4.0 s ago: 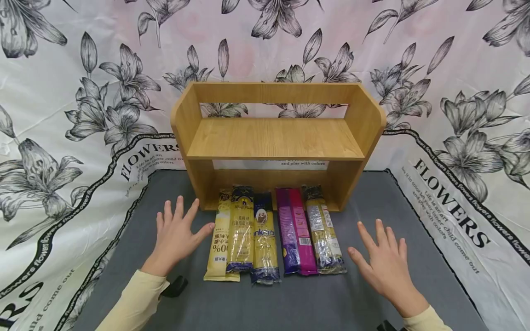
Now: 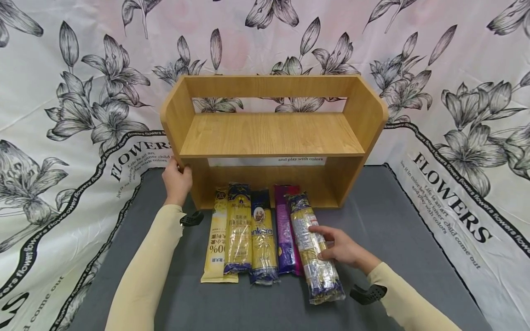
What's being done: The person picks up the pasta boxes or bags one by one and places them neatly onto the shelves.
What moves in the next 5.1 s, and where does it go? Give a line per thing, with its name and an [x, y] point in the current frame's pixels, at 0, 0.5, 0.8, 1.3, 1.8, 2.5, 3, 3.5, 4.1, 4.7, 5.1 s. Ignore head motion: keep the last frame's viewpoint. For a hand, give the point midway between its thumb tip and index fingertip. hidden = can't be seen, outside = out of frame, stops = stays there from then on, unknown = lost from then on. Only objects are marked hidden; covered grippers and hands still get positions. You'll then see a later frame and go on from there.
clear spaghetti bag with white labels: [311, 244] [264, 242] [248, 190] [252, 149] [253, 141] [254, 141] [252, 141] [239, 139] [208, 137] [195, 138] [195, 138]
right hand: [316, 242] [273, 235] [259, 187] [262, 145] [271, 136] [275, 140] [257, 170] [241, 166] [207, 163] [192, 163] [194, 164]

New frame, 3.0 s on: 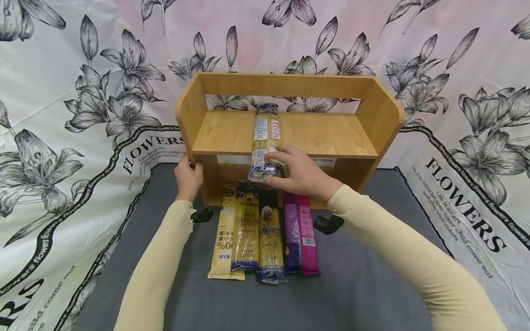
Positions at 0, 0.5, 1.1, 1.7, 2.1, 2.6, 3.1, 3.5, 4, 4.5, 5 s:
clear spaghetti bag with white labels: [266, 140] [252, 137] [220, 134] [208, 135] stops
right hand: [270, 169] [254, 164] [220, 160] [205, 159] [207, 160] [266, 159] [331, 195] [322, 225] [302, 230] [298, 232] [302, 238]

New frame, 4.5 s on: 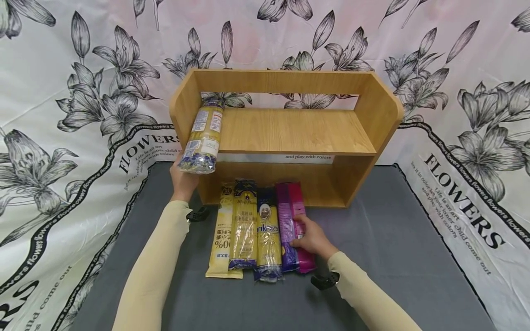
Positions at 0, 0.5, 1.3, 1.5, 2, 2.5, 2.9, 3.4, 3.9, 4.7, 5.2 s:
pink and purple pasta bag: [293, 226] [294, 234] [304, 248] [306, 252] [321, 254] [323, 216] [298, 171] [278, 151] [264, 138] stops
right hand: [296, 230] [300, 236] [311, 249] [313, 252] [326, 252] [329, 210] [304, 168] [286, 149] [277, 138] [281, 135] [274, 140]

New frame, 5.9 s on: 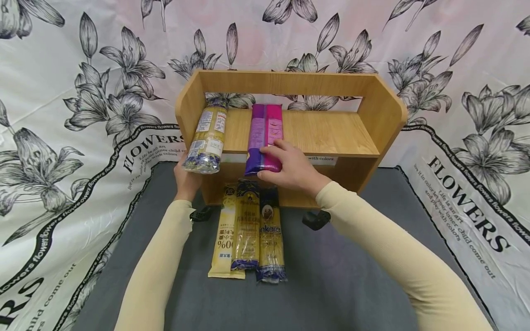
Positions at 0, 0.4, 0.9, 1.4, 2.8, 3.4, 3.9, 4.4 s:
pink and purple pasta bag: [265, 138] [254, 136] [238, 136] stops
right hand: [264, 162] [252, 160] [236, 160] [237, 161] [299, 225] [270, 230] [269, 232] [274, 235]

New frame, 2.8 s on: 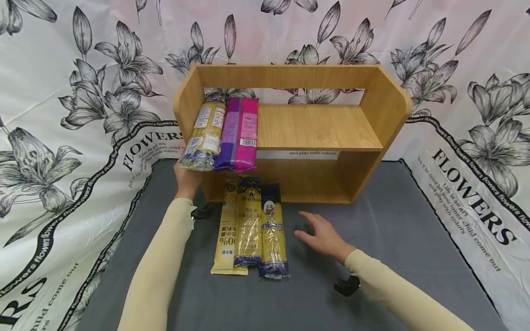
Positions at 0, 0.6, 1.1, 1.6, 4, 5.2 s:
blue and yellow Ankara spaghetti bag: [272, 231] [273, 229] [273, 229] [274, 231] [337, 173] [275, 141]
right hand: [301, 221] [272, 227] [271, 229] [276, 231] [341, 169] [285, 133]

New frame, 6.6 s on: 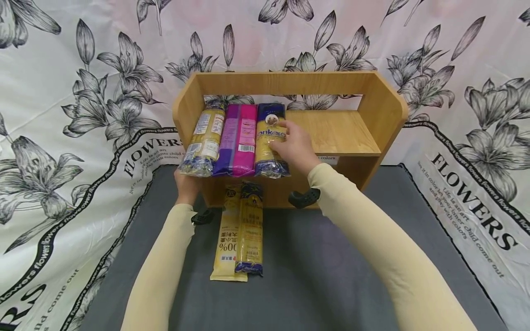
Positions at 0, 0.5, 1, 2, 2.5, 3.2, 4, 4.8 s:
yellow spaghetti bag with dark blue ends: [250, 229] [250, 229] [250, 229] [250, 229] [249, 227] [251, 229] [257, 239] [296, 260]
right hand: [279, 134] [319, 159] [330, 192] [269, 229] [257, 228] [255, 231] [262, 242] [301, 262]

